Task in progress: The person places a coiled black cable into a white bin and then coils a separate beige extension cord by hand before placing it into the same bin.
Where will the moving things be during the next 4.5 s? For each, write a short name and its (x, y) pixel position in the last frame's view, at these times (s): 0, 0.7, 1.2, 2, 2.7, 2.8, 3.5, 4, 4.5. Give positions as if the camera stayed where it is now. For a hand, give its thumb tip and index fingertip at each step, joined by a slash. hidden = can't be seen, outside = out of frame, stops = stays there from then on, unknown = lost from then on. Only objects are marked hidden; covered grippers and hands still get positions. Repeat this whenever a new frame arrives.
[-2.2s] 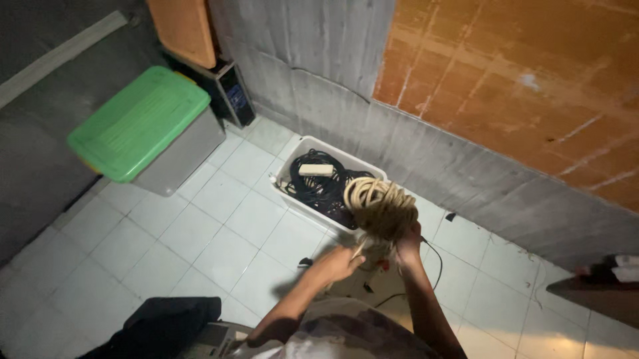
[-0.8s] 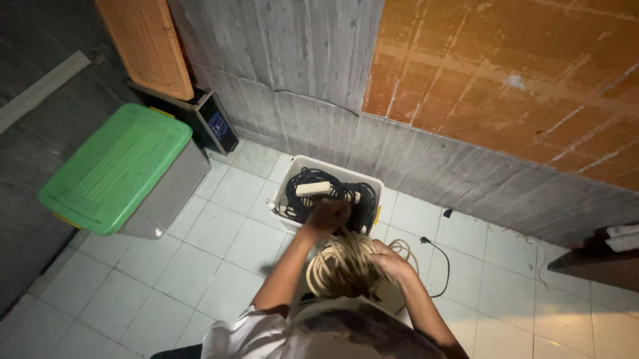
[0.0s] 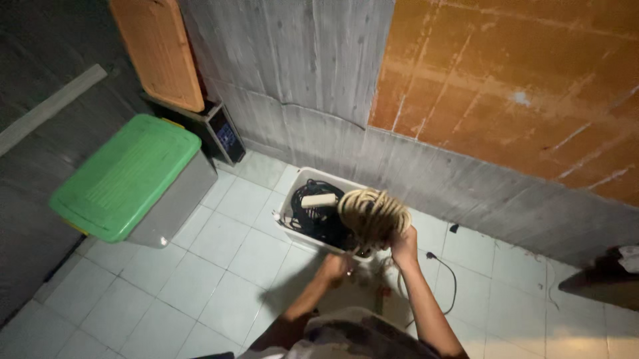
beige extension cord with power strip: (374, 219) (370, 249) (357, 268) (365, 238) (375, 247) (369, 262) (344, 257) (360, 224) (385, 211)
left hand: (353, 255)/(352, 260) (368, 274)/(365, 260) (369, 239)/(365, 236) (351, 262)/(350, 271) (375, 262)/(368, 252) (374, 252)/(370, 244) (345, 253)/(344, 255) (357, 266)/(356, 268) (355, 276)/(355, 273)
right hand: (394, 227)/(384, 224) (373, 243)/(375, 248) (366, 250)/(359, 249) (384, 230)/(369, 224) (372, 252)/(385, 244) (368, 258)/(381, 254) (353, 246)/(343, 227) (391, 219)/(379, 208) (393, 218)/(394, 211)

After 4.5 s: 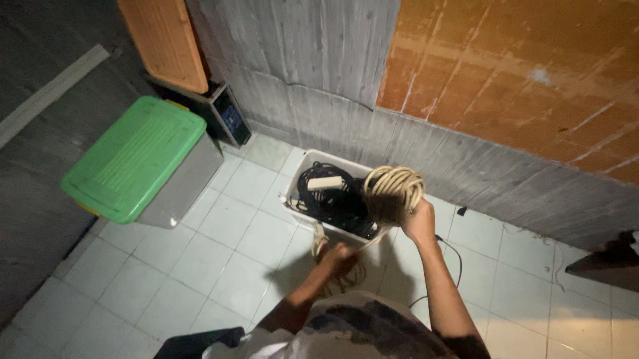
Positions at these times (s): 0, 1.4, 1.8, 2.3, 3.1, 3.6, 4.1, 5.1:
beige extension cord with power strip: (392, 194) (373, 258) (377, 259) (388, 255) (364, 264) (387, 252) (394, 263) (385, 222)
left hand: (361, 260)/(361, 256) (358, 251)/(362, 243) (336, 240)/(342, 232) (319, 228)/(310, 235) (354, 264)/(355, 263) (368, 238)/(370, 237) (328, 257)/(329, 256) (342, 236)/(352, 234)
right hand: (401, 201)/(402, 195) (393, 244)/(382, 230) (402, 245)/(385, 237) (412, 243)/(395, 234) (391, 246)/(370, 231) (417, 242)/(396, 223) (427, 256)/(404, 234) (407, 219)/(402, 220)

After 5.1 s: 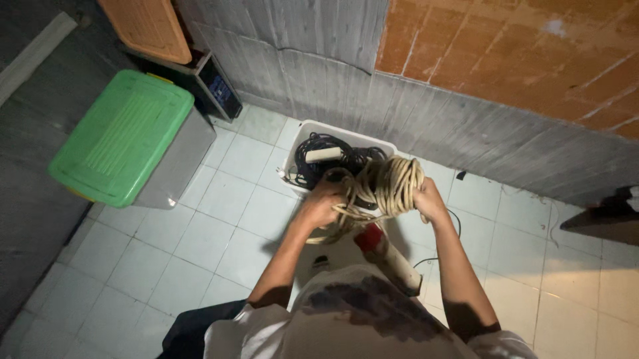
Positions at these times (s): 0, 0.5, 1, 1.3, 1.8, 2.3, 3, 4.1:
beige extension cord with power strip: (384, 187) (375, 193) (340, 202) (322, 208) (315, 183) (316, 134) (335, 117) (350, 118)
left hand: (339, 205)/(350, 201) (375, 169)/(378, 154) (366, 166)/(369, 156) (348, 184)/(354, 177) (318, 180)/(316, 176) (320, 165)/(318, 165) (335, 160)/(332, 163) (346, 155)/(341, 146)
right hand: (407, 183)/(402, 185) (385, 188)/(379, 191) (364, 190)/(350, 192) (349, 204)/(336, 206) (343, 190)/(333, 185) (338, 161)/(330, 169) (352, 161)/(346, 166) (344, 150)/(355, 149)

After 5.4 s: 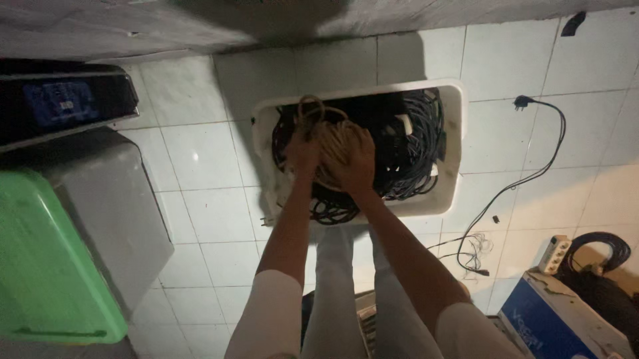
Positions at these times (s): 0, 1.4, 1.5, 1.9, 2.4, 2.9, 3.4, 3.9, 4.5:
white plastic bin: (359, 153) (359, 153) (359, 153) (358, 161) (347, 144) (353, 154) (358, 152) (357, 145) (365, 139)
bundle of coiled black cables: (384, 148) (391, 162) (396, 164) (393, 169) (382, 148) (379, 160) (375, 163) (380, 158) (384, 151)
left hand: (319, 129)/(308, 125) (381, 198)/(362, 182) (385, 200)/(362, 180) (397, 226)/(382, 210) (395, 192)/(385, 171) (371, 227)/(361, 200) (319, 226)/(294, 213) (313, 220)/(289, 211) (318, 209)/(301, 194)
right hand: (323, 155)/(346, 129) (369, 187)/(380, 177) (374, 186)/(384, 176) (394, 209)/(393, 206) (402, 173)/(409, 169) (374, 199)/(383, 201) (333, 225)/(344, 210) (317, 220)/(319, 213) (315, 209)/(316, 196)

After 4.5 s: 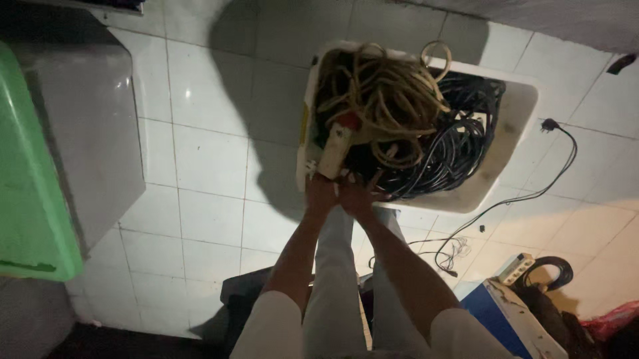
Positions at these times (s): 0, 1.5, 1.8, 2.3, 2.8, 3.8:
beige extension cord with power strip: (384, 102) (384, 102) (384, 102) (391, 154) (359, 160) (366, 175)
white plastic bin: (414, 128) (410, 166) (425, 171) (434, 162) stops
bundle of coiled black cables: (436, 145) (444, 162) (457, 173) (462, 158) stops
left hand: (346, 192)/(330, 172) (381, 265)/(373, 257) (388, 266)/(382, 255) (401, 141)/(416, 110) (365, 150)/(358, 125) (396, 161)/(386, 131)
right hand: (338, 192)/(341, 178) (373, 252)/(381, 249) (386, 246)/(396, 243) (418, 170)/(443, 151) (364, 160)/(378, 143) (376, 174)/(391, 151)

